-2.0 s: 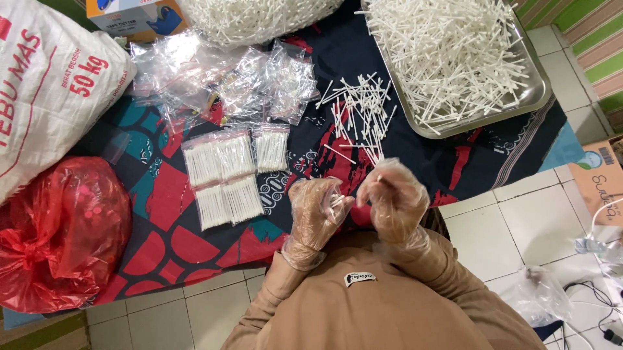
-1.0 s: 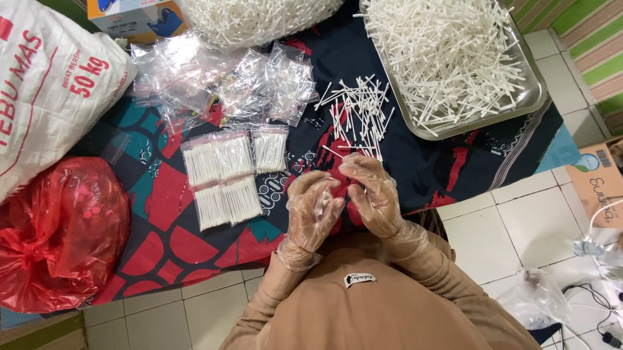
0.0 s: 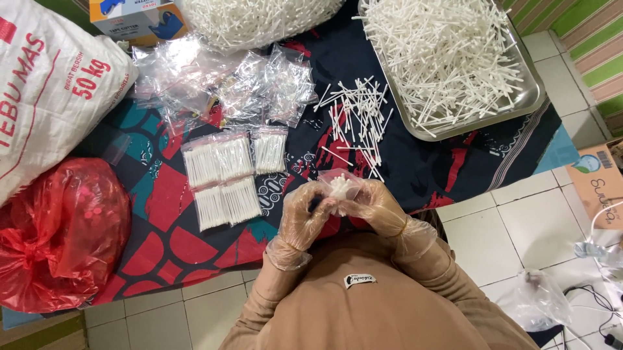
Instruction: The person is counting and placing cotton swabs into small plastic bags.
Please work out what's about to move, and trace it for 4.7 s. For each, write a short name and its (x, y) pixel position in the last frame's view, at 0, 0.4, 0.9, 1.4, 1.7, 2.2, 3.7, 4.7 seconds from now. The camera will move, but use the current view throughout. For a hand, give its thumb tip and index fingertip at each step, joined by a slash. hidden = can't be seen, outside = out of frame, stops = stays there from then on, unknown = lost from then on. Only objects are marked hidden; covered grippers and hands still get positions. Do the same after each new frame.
small clear zip bag of cotton swabs: (340, 188) (339, 187) (337, 187) (341, 188) (337, 192) (322, 203) (326, 198) (322, 196)
left hand: (340, 197)/(334, 198) (340, 198)/(331, 190) (336, 196)/(333, 198) (334, 193)/(332, 190) (338, 195)/(334, 185) (336, 204)/(343, 191) (341, 197)/(341, 178) (337, 200)/(334, 180)
right hand: (333, 207)/(345, 204) (337, 191)/(335, 192) (343, 195)/(353, 191) (341, 189)/(342, 185) (339, 191)/(338, 188) (330, 212)/(328, 213) (334, 181)/(335, 178) (366, 155)/(359, 151)

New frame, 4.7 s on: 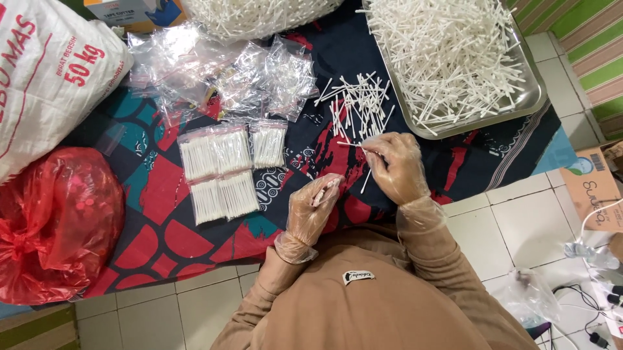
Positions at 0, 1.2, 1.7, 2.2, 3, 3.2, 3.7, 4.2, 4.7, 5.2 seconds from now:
small clear zip bag of cotton swabs: (324, 193) (311, 194) (312, 194) (313, 193) (329, 200) (329, 204) (321, 200) (335, 181) (335, 185) (343, 188)
white cotton swab: hidden (342, 184) (339, 182) (342, 178) (347, 178) (348, 178) (354, 178) stops
left hand: (339, 198)/(337, 178) (325, 188)/(328, 178) (325, 189)/(329, 179) (325, 188)/(329, 178) (343, 200)/(343, 187) (344, 205)/(342, 190) (343, 204)/(344, 191) (342, 200)/(336, 188) (337, 200)/(326, 201) (339, 202)/(334, 202)
right hand: (368, 153)/(361, 148) (360, 173)/(353, 168) (354, 173)/(357, 169) (360, 168)/(361, 165) (342, 186)/(341, 186) (336, 193)/(336, 192) (343, 196)/(342, 170) (345, 190)/(347, 187) (339, 202)/(339, 202) (333, 196)/(338, 185)

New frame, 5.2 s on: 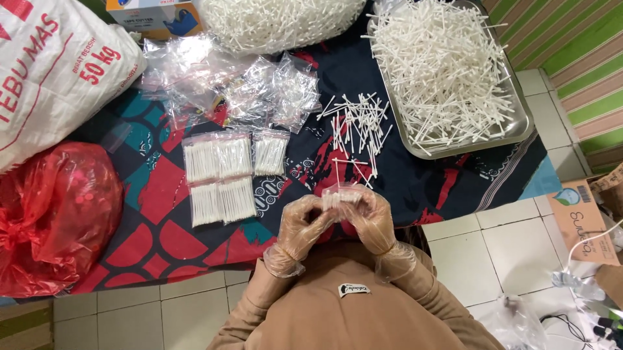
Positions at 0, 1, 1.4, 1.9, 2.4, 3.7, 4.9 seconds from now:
small clear zip bag of cotton swabs: (342, 199) (339, 214) (338, 210) (339, 222) (337, 224) (340, 212) (351, 211)
right hand: (331, 206)/(336, 196) (337, 211)/(332, 204) (349, 205)/(350, 199) (343, 212)/(340, 200) (340, 213)/(336, 206) (350, 213)/(349, 212) (369, 192)/(357, 187)

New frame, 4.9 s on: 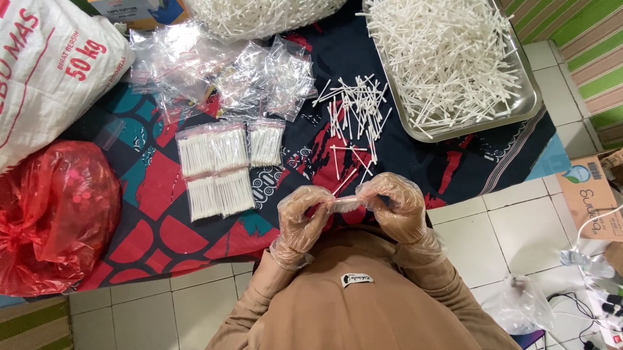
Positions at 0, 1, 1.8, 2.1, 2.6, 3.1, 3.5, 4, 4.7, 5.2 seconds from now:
small clear zip bag of cotton swabs: (348, 204) (345, 205) (354, 187) (353, 185) (352, 186) (348, 187) (330, 186) (262, 125) (255, 133) (259, 141)
left hand: (335, 200)/(334, 200) (343, 202)/(347, 202) (354, 191)/(356, 191) (351, 191)/(355, 191) (355, 187)/(354, 181) (347, 187)/(351, 181) (328, 183)/(331, 179) (247, 129)/(244, 122) (241, 135)/(238, 123) (316, 161)/(306, 138)
right hand: (365, 184)/(352, 179) (342, 200)/(349, 196) (359, 188)/(346, 183) (358, 186)/(348, 181) (355, 181)/(352, 179) (353, 182)/(348, 179) (330, 181)/(328, 171) (262, 113)/(259, 89) (253, 122)/(250, 105) (337, 146)/(331, 120)

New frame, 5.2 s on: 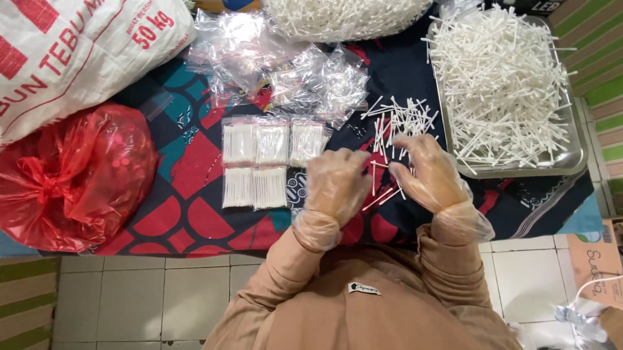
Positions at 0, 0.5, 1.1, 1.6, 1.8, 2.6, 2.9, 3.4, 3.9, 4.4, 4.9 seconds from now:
white cotton swab: (378, 199) (378, 199) (402, 181) (411, 174) (409, 174) (412, 179) (410, 178) (387, 186) (371, 191) (374, 192) (380, 195)
white cotton swab: hidden hidden hidden hidden hidden hidden (445, 174) (430, 189) stops
left hand: (369, 181)/(367, 157) (387, 201)/(375, 183) (400, 172)/(394, 185) (423, 191)/(415, 186) (426, 182)/(413, 182) (417, 188)/(408, 181) (420, 188)/(412, 177) (399, 195)/(396, 199) (379, 199)/(366, 208) (387, 201)/(367, 207) (392, 207)/(387, 210)
right hand: (392, 169)/(391, 143) (396, 211)/(411, 171) (409, 189)/(415, 176) (418, 183)/(419, 182) (420, 180)/(423, 186) (428, 181)/(429, 179) (448, 181)/(449, 181) (399, 206)/(400, 200) (398, 208)/(407, 207) (412, 206)/(414, 205) (392, 221)/(389, 214)

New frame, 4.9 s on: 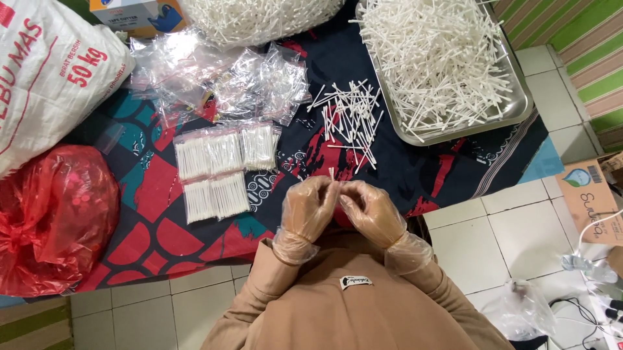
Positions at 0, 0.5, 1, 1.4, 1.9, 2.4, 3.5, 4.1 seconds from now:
white cotton swab: (345, 147) (345, 147) (345, 147) (355, 143) (355, 145) (326, 172) hidden hidden
left hand: (336, 185)/(332, 189) (333, 182)/(320, 195) (345, 160)/(336, 160) (346, 148)/(349, 152) (352, 146)/(352, 147) (328, 178)/(322, 176) (349, 164)/(350, 175) (353, 185)/(347, 187)
right hand: (342, 199)/(339, 193) (337, 200)/(333, 186) (369, 165)/(366, 157) (360, 157)/(359, 146) (365, 147)/(368, 145) (359, 174)/(358, 167) (375, 157)/(379, 155) (376, 163)/(374, 160)

